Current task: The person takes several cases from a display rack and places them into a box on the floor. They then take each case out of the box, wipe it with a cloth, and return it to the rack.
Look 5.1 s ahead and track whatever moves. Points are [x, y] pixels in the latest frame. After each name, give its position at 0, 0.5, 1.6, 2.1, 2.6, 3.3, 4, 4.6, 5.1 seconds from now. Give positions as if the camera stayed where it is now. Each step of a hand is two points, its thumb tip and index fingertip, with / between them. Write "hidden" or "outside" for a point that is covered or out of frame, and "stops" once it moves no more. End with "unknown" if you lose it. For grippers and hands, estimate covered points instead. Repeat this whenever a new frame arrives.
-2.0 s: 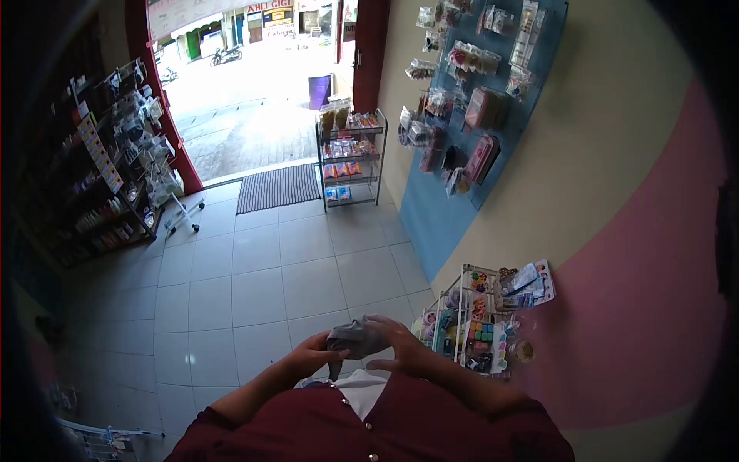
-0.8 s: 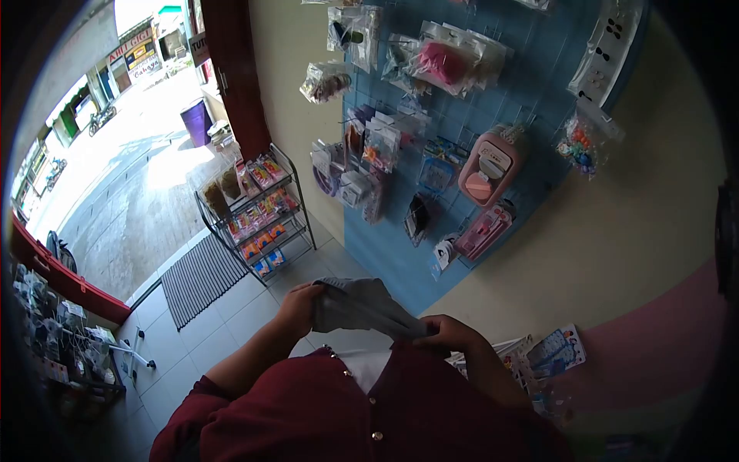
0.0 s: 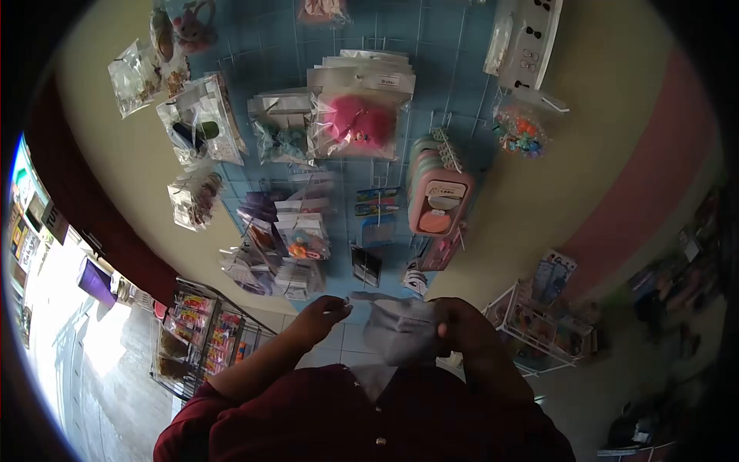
gray cloth: [400, 328] [403, 335] [424, 336] [399, 331] [374, 339] [377, 339] [380, 341] [374, 344] [367, 347]
bunch of pink and mint cases: [440, 201] [440, 201] [440, 201] [440, 201] [445, 193] [454, 199] [455, 195] [444, 184] [439, 193]
left hand: [344, 311]/[344, 306] [404, 339]/[408, 329] [422, 346]/[421, 325] [392, 339]/[388, 326] [367, 344]/[365, 334] [371, 346]/[368, 338] [374, 346]/[372, 339] [360, 336]/[365, 339] [354, 340]/[360, 342]
right hand: [437, 330]/[415, 321] [421, 324]/[420, 294] [437, 332]/[423, 319] [418, 232]/[500, 187] [422, 209]/[486, 169] [436, 217]/[489, 171] [434, 207]/[486, 167] [409, 188]/[482, 155] [419, 194]/[468, 154]

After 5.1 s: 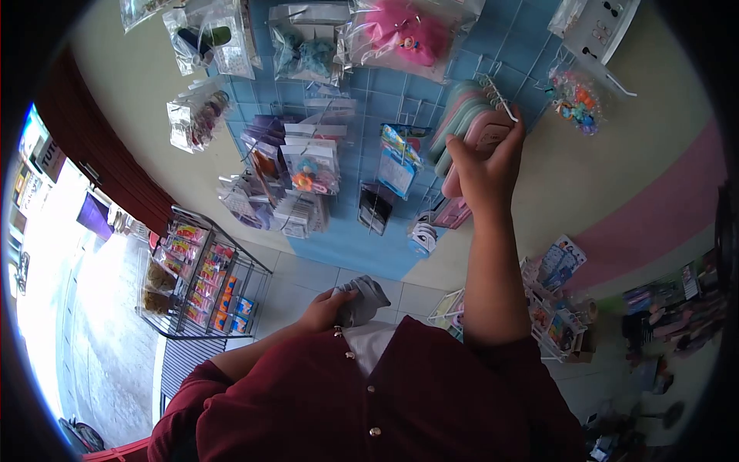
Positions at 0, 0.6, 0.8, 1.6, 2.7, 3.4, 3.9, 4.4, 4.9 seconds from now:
gray cloth: [364, 299] [357, 302] [356, 301] [358, 306] [506, 408] [607, 393] [626, 374] [629, 360] [587, 353]
bunch of pink and mint cases: [480, 141] [486, 135] [485, 135] [480, 144] [465, 134] stops
left hand: [351, 290]/[356, 293] [345, 293]/[350, 296] [345, 294]/[349, 296] [352, 295]/[354, 298] [510, 406]/[515, 397] [609, 397]/[610, 388] [630, 370]/[629, 366] [631, 357]/[630, 354] [593, 346]/[586, 338]
right hand: [455, 139]/[517, 109] [456, 126]/[519, 111] [454, 127]/[514, 111] [481, 162]/[502, 143] outside [602, 424]/[599, 425] [618, 405]/[614, 406] [630, 375]/[628, 375] [599, 362]/[596, 363]

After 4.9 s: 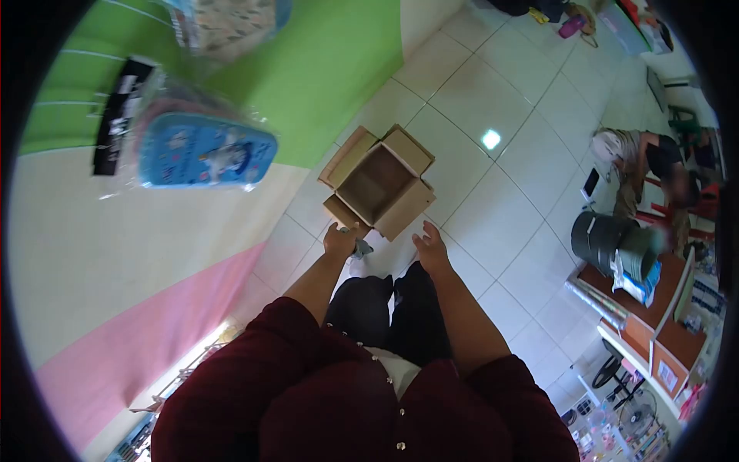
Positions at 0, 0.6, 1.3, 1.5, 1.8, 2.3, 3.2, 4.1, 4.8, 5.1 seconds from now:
gray cloth: [361, 247] [366, 236] hidden hidden hidden outside outside outside outside outside
open cardboard box: [376, 182] [383, 186] [356, 382] [330, 444] outside outside outside outside stops
left hand: [360, 224]/[334, 222] [363, 218]/[353, 220] [331, 425]/[323, 417] outside outside outside outside outside outside outside/[183, 461]
right hand: [413, 235]/[423, 223] [412, 198]/[427, 185] [428, 351]/[493, 305] [379, 444]/[340, 417] outside/[285, 453] outside outside/[187, 460] outside [136, 461]/[130, 455] outside/[130, 456]

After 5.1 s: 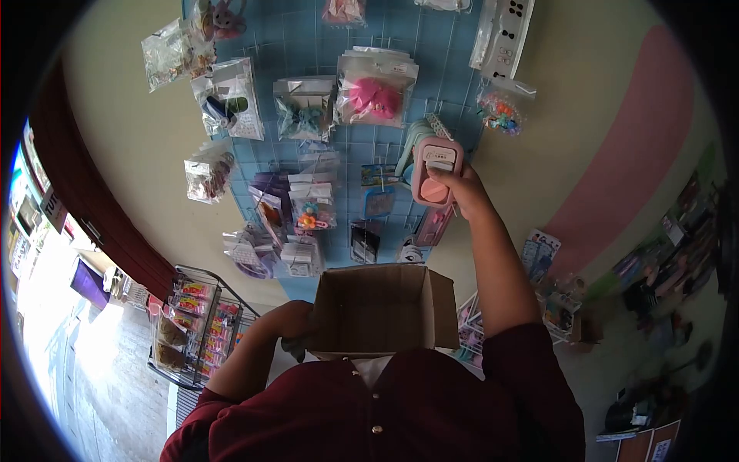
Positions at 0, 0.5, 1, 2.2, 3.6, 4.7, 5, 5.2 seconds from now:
gray cloth: [293, 348] [298, 347] [301, 343] [318, 350] [316, 354] [314, 347] stops
open cardboard box: [379, 310] [380, 308] [386, 306] [398, 325] [391, 318] [388, 313] stops
bunch of pink and mint cases: [436, 170] [442, 177] [454, 195] [396, 337] [391, 334] [388, 327] stops
pink puff case: hidden hidden [427, 154] [427, 154] [435, 177] [446, 188] stops
mint case with blue and orange puffs: hidden hidden hidden hidden [411, 166] [426, 177] stops
left hand: [318, 328]/[316, 319] [322, 329]/[320, 319] [326, 323]/[323, 314] [342, 330]/[336, 320] [337, 335]/[330, 330] stops
right hand: [431, 172]/[434, 157] [439, 172]/[438, 159] [463, 188]/[448, 176] [423, 236]/[446, 213] [428, 167]/[430, 150] [450, 130]/[437, 144] [458, 131]/[446, 143] [454, 134]/[446, 142]

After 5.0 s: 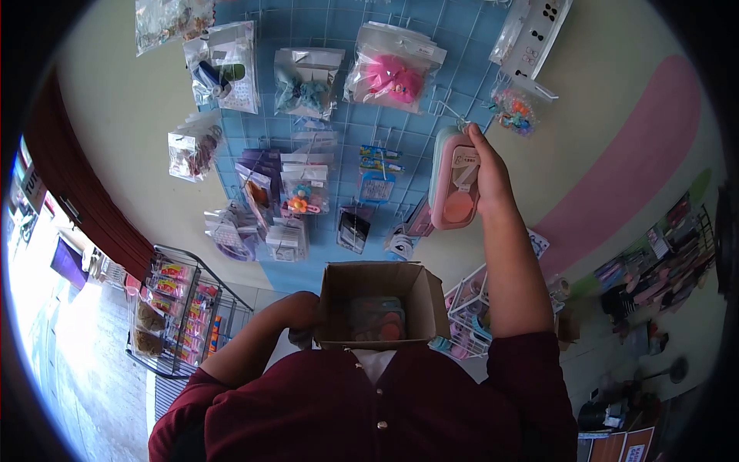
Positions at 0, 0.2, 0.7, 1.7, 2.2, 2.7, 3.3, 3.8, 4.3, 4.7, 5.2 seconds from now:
gray cloth: [300, 337] [300, 337] [292, 339] [319, 293] [339, 283] [340, 280] [341, 288] [343, 278] [344, 276] [342, 279] [338, 284]
open cardboard box: [379, 305] [378, 305] [370, 306] [423, 279] [441, 271] [443, 270] [444, 276] [438, 272] [442, 272] [440, 272] [427, 281]
bunch of pink and mint cases: [376, 320] [375, 321] [366, 321] [420, 289] [443, 284] [456, 277] [451, 283] [446, 278] hidden hidden hidden
pink puff case: [458, 181] [455, 183] [462, 194] [452, 204] [440, 223] [424, 248] [405, 256] [402, 249] [405, 247] [404, 247] [392, 256]
mint case with blue and orange puffs: [440, 169] [440, 169] [441, 171] [454, 152] [459, 171] [455, 185] [448, 188] [453, 186] [447, 259] [450, 278] [436, 284]
left hand: [325, 321]/[315, 317] [323, 321]/[314, 316] [315, 320]/[305, 317] [357, 260]/[346, 255] [381, 249]/[362, 238] [379, 243]/[360, 234] [381, 251]/[365, 243] [378, 247]/[363, 231] [383, 243]/[367, 231] [380, 244]/[365, 235] [370, 251]/[356, 242]
right hand: [475, 125]/[459, 136] [470, 128]/[458, 135] [468, 136]/[468, 134] [453, 149]/[454, 152] [451, 167]/[456, 151] [456, 162]/[457, 147] [453, 168]/[471, 153] [467, 161]/[474, 152] [459, 245]/[452, 223] [452, 158]/[465, 148] [475, 150]/[456, 151]

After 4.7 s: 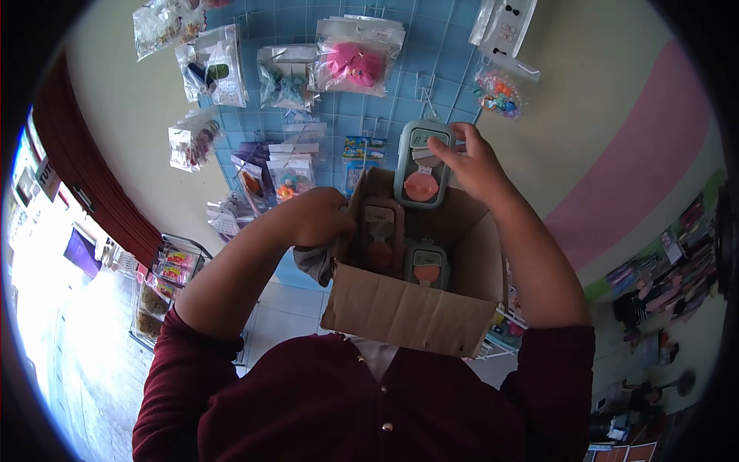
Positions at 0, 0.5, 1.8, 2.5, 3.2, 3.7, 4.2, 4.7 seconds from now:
gray cloth: [314, 262] [312, 268] [271, 344] [277, 328] hidden hidden hidden hidden
open cardboard box: [416, 260] [403, 269] [332, 330] [320, 315] [334, 331] [340, 329] [332, 317] [340, 314]
pink puff case: [380, 233] [368, 243] [306, 318] [297, 310] [311, 323] [314, 326] [310, 320] [318, 320]
mint case with blue and orange puffs: [426, 267] [412, 274] hidden hidden hidden hidden hidden hidden
mint case with peach puff: [423, 164] [416, 170] [337, 339] [324, 319] [341, 333] [345, 339] [340, 328] [351, 326]
left hand: [350, 228]/[341, 220] [343, 235]/[333, 228] [287, 327]/[289, 318] [281, 316]/[280, 319] [290, 350]/[289, 344] [294, 354]/[293, 350] unknown
right hand: [431, 143]/[448, 133] [444, 129]/[428, 133] [337, 334]/[344, 326] [329, 351]/[328, 330] [333, 358]/[335, 354] [384, 276]/[399, 271] [348, 328]/[380, 311] [368, 337]/[386, 315]

